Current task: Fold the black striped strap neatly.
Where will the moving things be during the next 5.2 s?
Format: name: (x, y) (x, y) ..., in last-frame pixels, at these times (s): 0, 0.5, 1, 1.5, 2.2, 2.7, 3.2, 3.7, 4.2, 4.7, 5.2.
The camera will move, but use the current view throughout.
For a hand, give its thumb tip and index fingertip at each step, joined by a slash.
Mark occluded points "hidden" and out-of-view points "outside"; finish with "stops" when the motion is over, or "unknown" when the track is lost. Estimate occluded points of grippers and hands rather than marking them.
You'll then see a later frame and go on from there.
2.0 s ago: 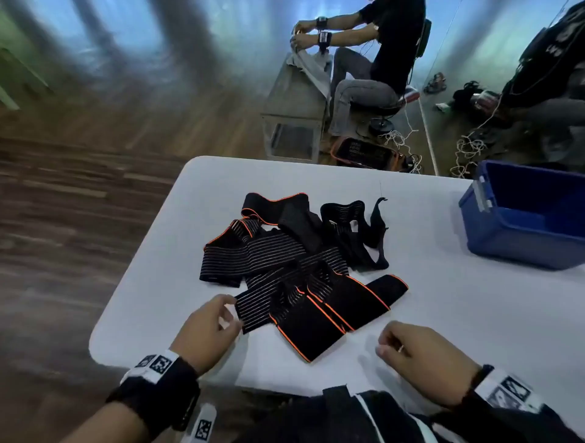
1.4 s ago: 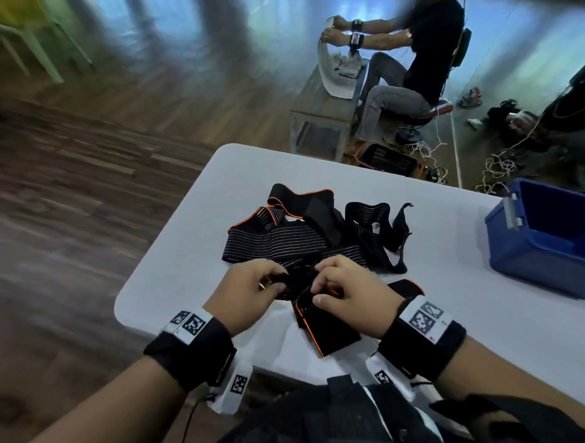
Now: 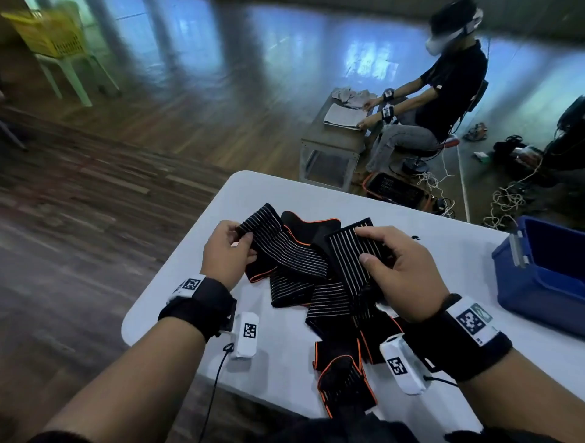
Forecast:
black striped strap: (311, 269) (347, 234) (455, 217) outside outside outside (548, 265) (468, 336) (470, 337) stops
left hand: (248, 233)/(245, 232) (291, 183)/(292, 164) (485, 104)/(513, 83) outside outside outside outside (473, 234)/(489, 223) (477, 253)/(479, 244) (433, 366)/(435, 352) (462, 435)/(474, 399)
right hand: (364, 255)/(355, 231) (406, 186)/(404, 155) (561, 136)/outside outside outside outside (526, 377)/(532, 339) (493, 425)/(502, 405) (488, 432)/(496, 402) (484, 439)/(479, 404) outside/(488, 404)

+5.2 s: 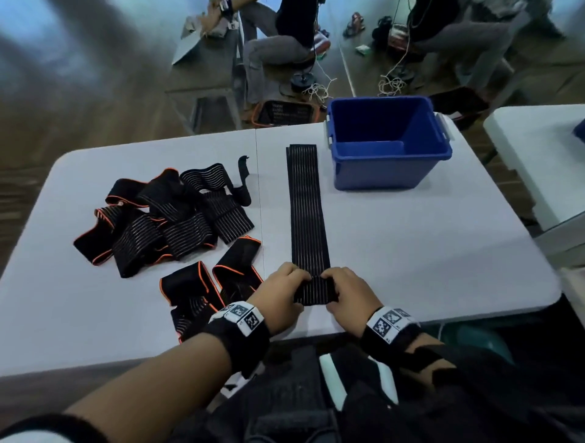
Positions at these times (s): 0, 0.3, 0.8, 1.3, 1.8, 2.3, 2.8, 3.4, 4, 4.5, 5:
left hand: (301, 307)/(309, 275) (302, 311)/(309, 281) (300, 300)/(307, 277) (304, 283)/(301, 267) (303, 280)/(302, 280) (302, 280)/(304, 276) (307, 301)/(306, 282) (303, 270)/(291, 286) (303, 274)/(297, 257) (298, 269)/(297, 258) (302, 265)/(293, 281)
right hand: (332, 303)/(321, 274) (336, 305)/(325, 275) (333, 296)/(327, 284) (330, 280)/(333, 270) (328, 278)/(330, 280) (326, 275)/(325, 274) (329, 290)/(322, 279) (325, 266)/(334, 261) (324, 269)/(328, 253) (332, 265)/(327, 260) (331, 262)/(346, 278)

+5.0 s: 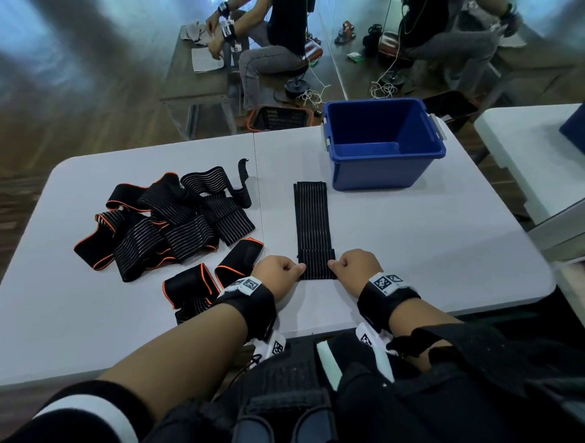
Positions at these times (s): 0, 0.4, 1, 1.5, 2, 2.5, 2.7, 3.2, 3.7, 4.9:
black striped strap: (314, 231) (314, 232) (312, 230) (316, 242) (319, 244) (319, 248) (318, 248) (305, 247) (311, 252) (401, 220)
left hand: (304, 263)/(295, 279) (305, 267)/(300, 250) (303, 261)/(300, 260) (302, 263)/(292, 266) (313, 282)/(303, 244) (311, 256)/(299, 275) (306, 254)/(294, 275) (303, 261)/(288, 247) (308, 269)/(304, 245) (402, 225)/(392, 212)
right hand: (332, 260)/(347, 274) (330, 261)/(331, 251) (335, 257)/(334, 264) (331, 260)/(341, 264) (324, 277)/(333, 247) (331, 253)/(342, 268) (326, 250)/(336, 259) (312, 257)/(311, 234) (322, 264)/(314, 243) (434, 229)/(424, 213)

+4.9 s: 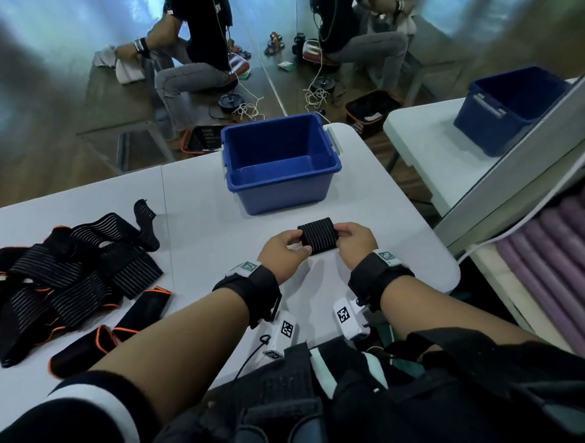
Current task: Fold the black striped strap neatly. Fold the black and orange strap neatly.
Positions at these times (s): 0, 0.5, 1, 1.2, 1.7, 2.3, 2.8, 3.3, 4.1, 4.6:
black and orange strap: (105, 345) (105, 345) (105, 345) (105, 345) (116, 364) (118, 363) (43, 326) (93, 268) (159, 244) (159, 250)
left hand: (309, 247)/(302, 232) (285, 239)/(280, 230) (115, 343)/(115, 340) (69, 406)/(72, 394) (87, 392)/(81, 382) (72, 393)/(82, 380) outside (26, 257)/(31, 231) (109, 215)/(93, 152) (130, 223)/(88, 226)
right hand: (343, 243)/(333, 228) (323, 222)/(316, 216) (192, 312)/(181, 317) (153, 349)/(145, 345) (143, 371)/(135, 365) (146, 368)/(142, 357) (54, 305)/(42, 284) (111, 232)/(74, 215) (154, 195)/(125, 164) (154, 190)/(129, 149)

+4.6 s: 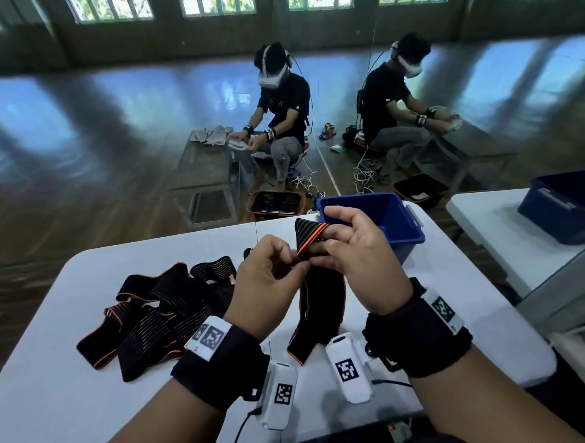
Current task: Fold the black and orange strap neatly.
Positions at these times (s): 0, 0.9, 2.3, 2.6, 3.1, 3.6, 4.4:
black and orange strap: (319, 288) (317, 282) (310, 257) (302, 260) (314, 326) (313, 335) (312, 330)
left hand: (306, 264)/(288, 262) (316, 271)/(316, 252) (299, 238)/(300, 211) (285, 232)/(282, 208) (293, 278)/(297, 263) (288, 284)/(299, 272) (296, 409)/(305, 376)
right hand: (328, 242)/(323, 213) (337, 237)/(340, 227) (328, 286)/(346, 283) (327, 306)/(317, 293) (346, 388)/(328, 371) (365, 383)/(348, 371) (343, 411)/(337, 372)

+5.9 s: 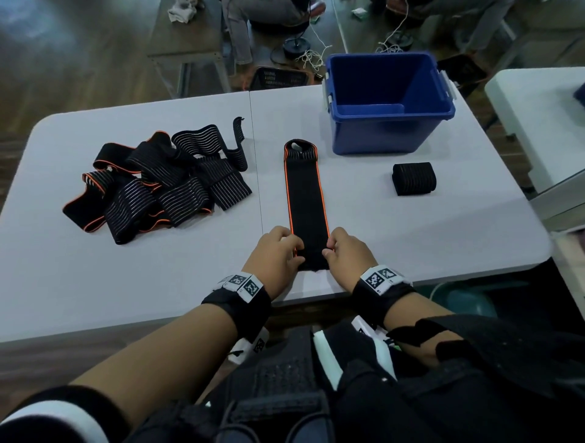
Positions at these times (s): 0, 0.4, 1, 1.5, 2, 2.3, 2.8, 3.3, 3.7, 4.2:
black and orange strap: (306, 206) (307, 209) (307, 202) (306, 200) (303, 201) (304, 200) (309, 193) (312, 209) stops
left hand: (302, 257)/(301, 248) (305, 284)/(298, 260) (297, 251)/(300, 244) (294, 234)/(290, 247) (293, 237)/(291, 225) (291, 231)/(295, 221) (293, 229)/(295, 215) (300, 223)/(289, 243) (300, 227)/(300, 219) (295, 237)/(293, 210)
right hand: (327, 249)/(331, 247) (320, 255)/(324, 255) (330, 246)/(323, 238) (324, 226)/(325, 231) (321, 221)/(324, 224) (323, 226)/(320, 222) (317, 231)/(318, 227) (323, 224)/(333, 248) (322, 225)/(328, 220) (322, 237)/(325, 217)

